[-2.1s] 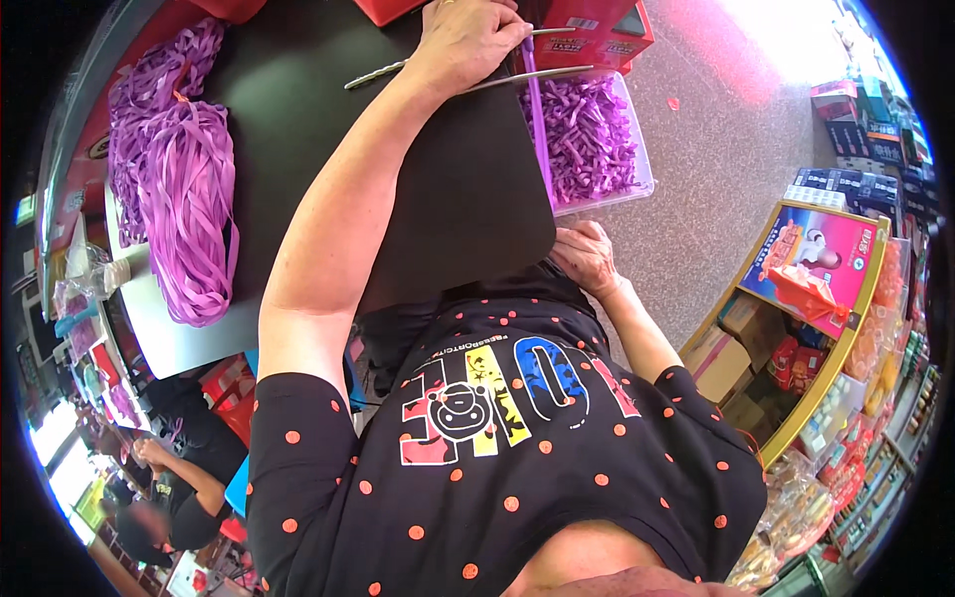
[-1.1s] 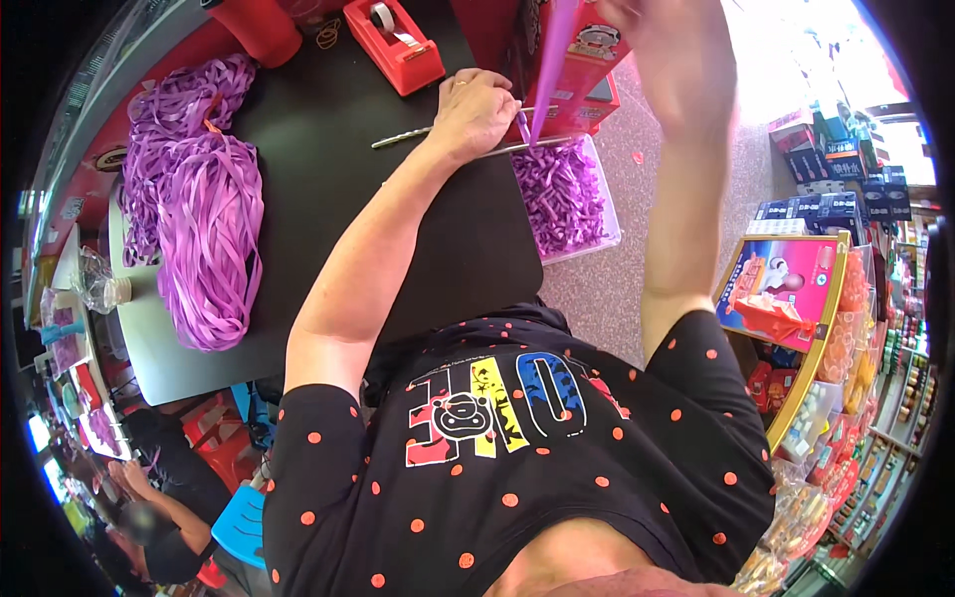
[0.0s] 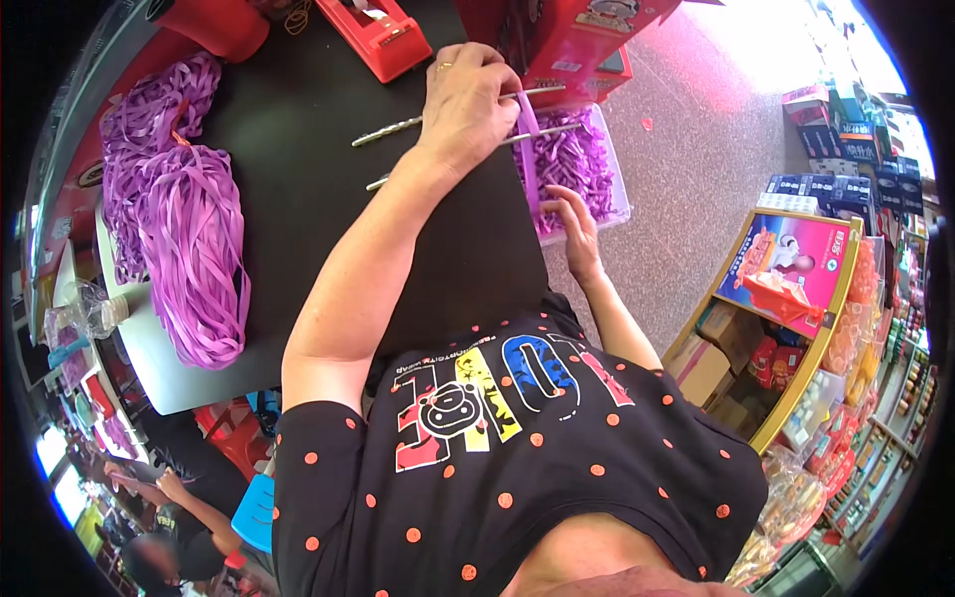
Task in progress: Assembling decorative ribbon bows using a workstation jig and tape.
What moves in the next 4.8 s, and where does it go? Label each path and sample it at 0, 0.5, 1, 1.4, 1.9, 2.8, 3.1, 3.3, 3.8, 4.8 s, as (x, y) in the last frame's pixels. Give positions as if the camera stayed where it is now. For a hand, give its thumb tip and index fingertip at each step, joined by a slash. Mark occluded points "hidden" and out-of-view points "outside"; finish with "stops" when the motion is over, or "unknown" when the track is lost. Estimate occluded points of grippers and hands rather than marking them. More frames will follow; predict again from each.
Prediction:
purple ribbon strip: (527, 142) (554, 171) (525, 74) (536, 115) (538, 136) (531, 117) (534, 114) stops
small piece of tape: hidden hidden hidden hidden hidden hidden hidden hidden (399, 9) (417, 24)
left hand: (505, 100)/(514, 88) (507, 98)/(513, 85) (510, 103)/(508, 90) (513, 103)/(512, 87) (526, 101)/(541, 89) (523, 127)/(573, 135) (510, 124)/(566, 127) (504, 126)/(553, 126) (514, 130)/(551, 132) (518, 128)/(558, 126)
right hand: (563, 204)/(549, 189) (641, 254)/(612, 214) outside (561, 105)/(533, 96) (562, 146)/(559, 138) (579, 125)/(565, 122) (579, 124)/(566, 122) (584, 87)/(570, 81) outside/(407, 9) (423, 21)/(432, 31)

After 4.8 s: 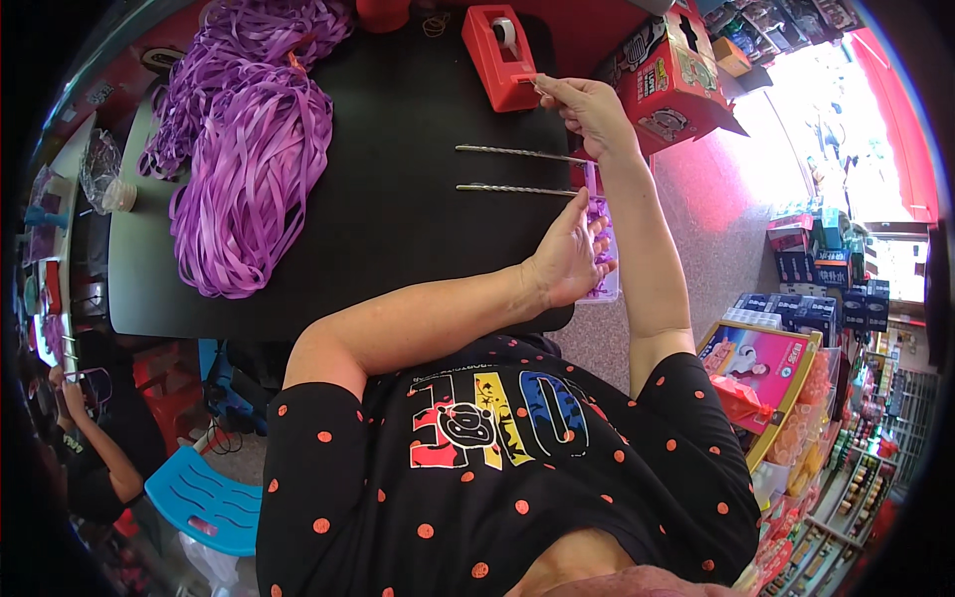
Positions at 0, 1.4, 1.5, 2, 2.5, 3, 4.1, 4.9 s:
small piece of tape: (533, 79) (612, 235) (614, 235) (626, 238) (591, 179) hidden hidden hidden
left hand: (582, 188)/(599, 198) (614, 235)/(604, 204) (611, 235)/(602, 204) (610, 237)/(591, 195) stops
right hand: (541, 79)/(539, 90) (620, 244)/(611, 228) (630, 237)/(618, 226) (631, 243)/(627, 240) (596, 180)/(592, 180) (592, 181)/(592, 182) (586, 180)/(566, 175) (603, 181)/(589, 186)

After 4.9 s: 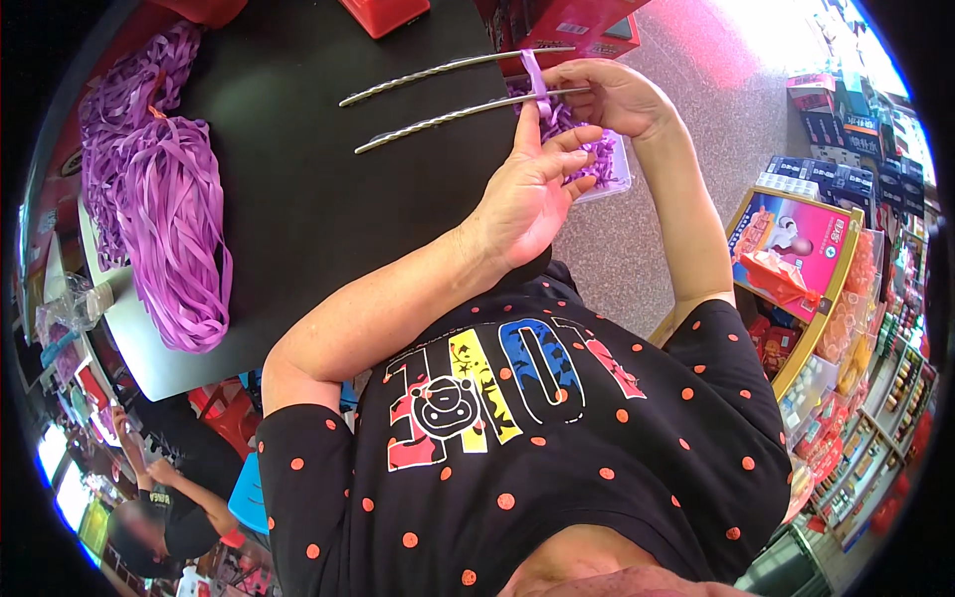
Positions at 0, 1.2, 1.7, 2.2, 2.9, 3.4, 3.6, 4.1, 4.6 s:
purple ribbon strip: (536, 81) (538, 84) (537, 79) (537, 78) (551, 71) (615, 76) hidden hidden hidden
left hand: (582, 153)/(552, 92) (585, 154)/(549, 96) (587, 152)/(559, 97) (589, 157)/(555, 95) (570, 152)/(534, 89) (130, 243)/(132, 219) (120, 217)/(117, 204) (142, 166)/(136, 157) (193, 427)/(191, 418)
right hand: (562, 65)/(545, 77) (527, 82)/(510, 85) (572, 56)/(569, 46) (574, 84)/(552, 80) (543, 53)/(535, 41) (609, 52)/(598, 44) (600, 91)/(600, 77) (602, 183)/(599, 176) (670, 149)/(667, 136)

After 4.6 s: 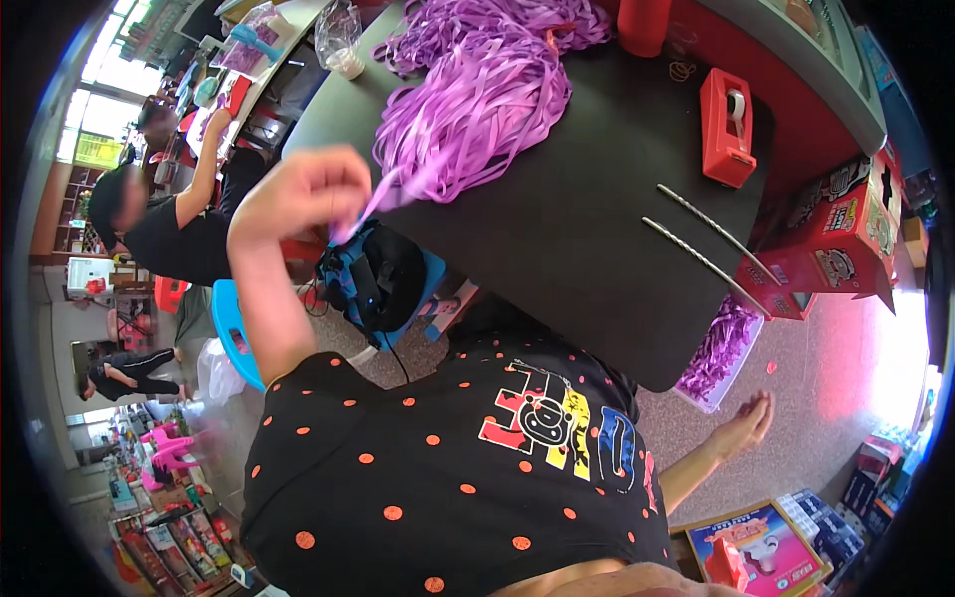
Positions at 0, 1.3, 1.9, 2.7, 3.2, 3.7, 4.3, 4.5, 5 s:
purple ribbon strip: (391, 185) (791, 343) (756, 266) (744, 270) (735, 269) (709, 282) (702, 282) (700, 285) (702, 311)
left hand: (359, 203)/(363, 198) (828, 363)/(819, 359) (763, 263)/(759, 257) (756, 261)/(755, 252) (752, 262)/(752, 253) (754, 262)/(754, 252) (754, 262)/(752, 250) (759, 267)/(756, 255) (754, 256)/(754, 248)
right hand: (764, 401)/(769, 393) (827, 376)/(825, 360) (758, 284)/(744, 277) (743, 280)/(730, 268) (736, 263)/(742, 248) (676, 308)/(675, 304) (661, 308)/(663, 308) (657, 312)/(659, 309) (647, 362)/(652, 356)

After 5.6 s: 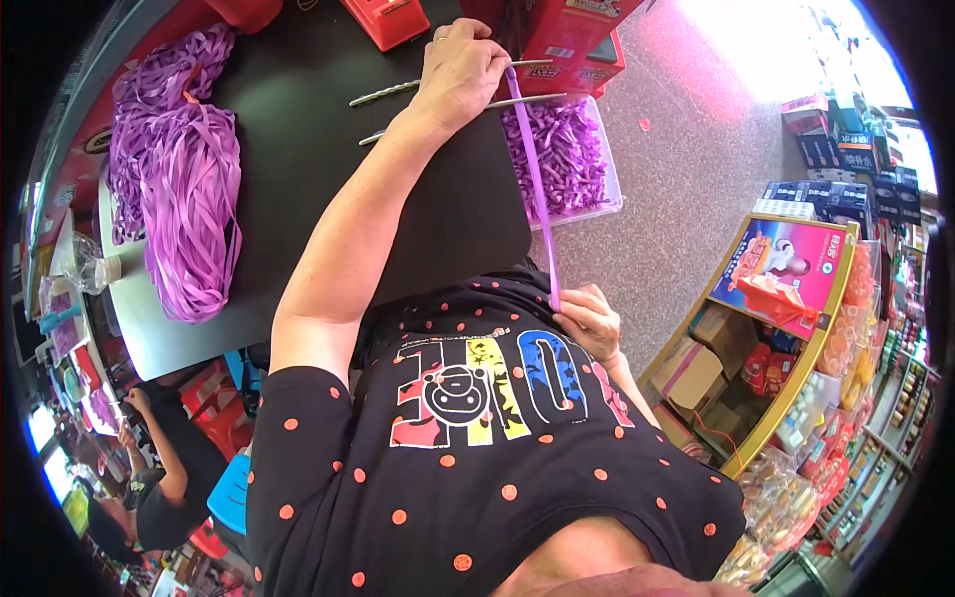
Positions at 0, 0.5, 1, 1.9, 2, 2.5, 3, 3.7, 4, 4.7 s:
purple ribbon strip: (536, 179) (557, 197) (507, 23) (518, 93) (518, 93) (523, 131) (538, 140) (521, 84) (516, 91) (514, 87)
left hand: (503, 59)/(501, 55) (503, 56)/(503, 54) (505, 66)/(504, 60) (490, 74)/(507, 64) (490, 74)/(507, 65) (493, 71)/(507, 62) (493, 71)/(505, 61) (497, 75)/(499, 66) (494, 75)/(494, 66) (555, 131)/(588, 148)
right hand: (554, 319)/(558, 308) (616, 332)/(611, 320) outside outside/(472, 4) (485, 34)/(468, 38) (563, 206)/(550, 192) (614, 213)/(587, 185) (539, 31)/(513, 24) (556, 125)/(542, 107) (554, 91)/(545, 82)

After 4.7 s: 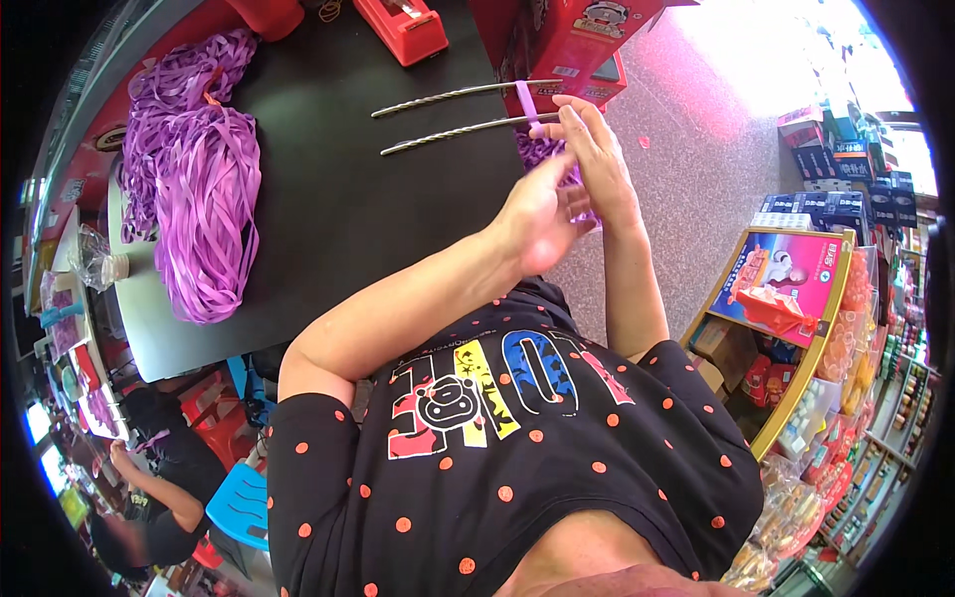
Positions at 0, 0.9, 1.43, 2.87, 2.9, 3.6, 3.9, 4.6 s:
small piece of tape: hidden hidden hidden (433, 18) (434, 20) (505, 84) (571, 135) (573, 157)
left hand: (567, 148)/(598, 165) (524, 122)/(565, 124) (526, 124)/(545, 130) (532, 119)/(566, 121) (533, 119)/(567, 121) (546, 128)/(557, 126) (567, 139)/(553, 116) (570, 154)/(544, 120)
right hand: (566, 110)/(557, 102) (587, 127)/(571, 108) outside (442, 22)/(448, 28) (442, 23)/(449, 29) (516, 69)/(510, 73) (579, 141)/(573, 134) (582, 159)/(572, 157)

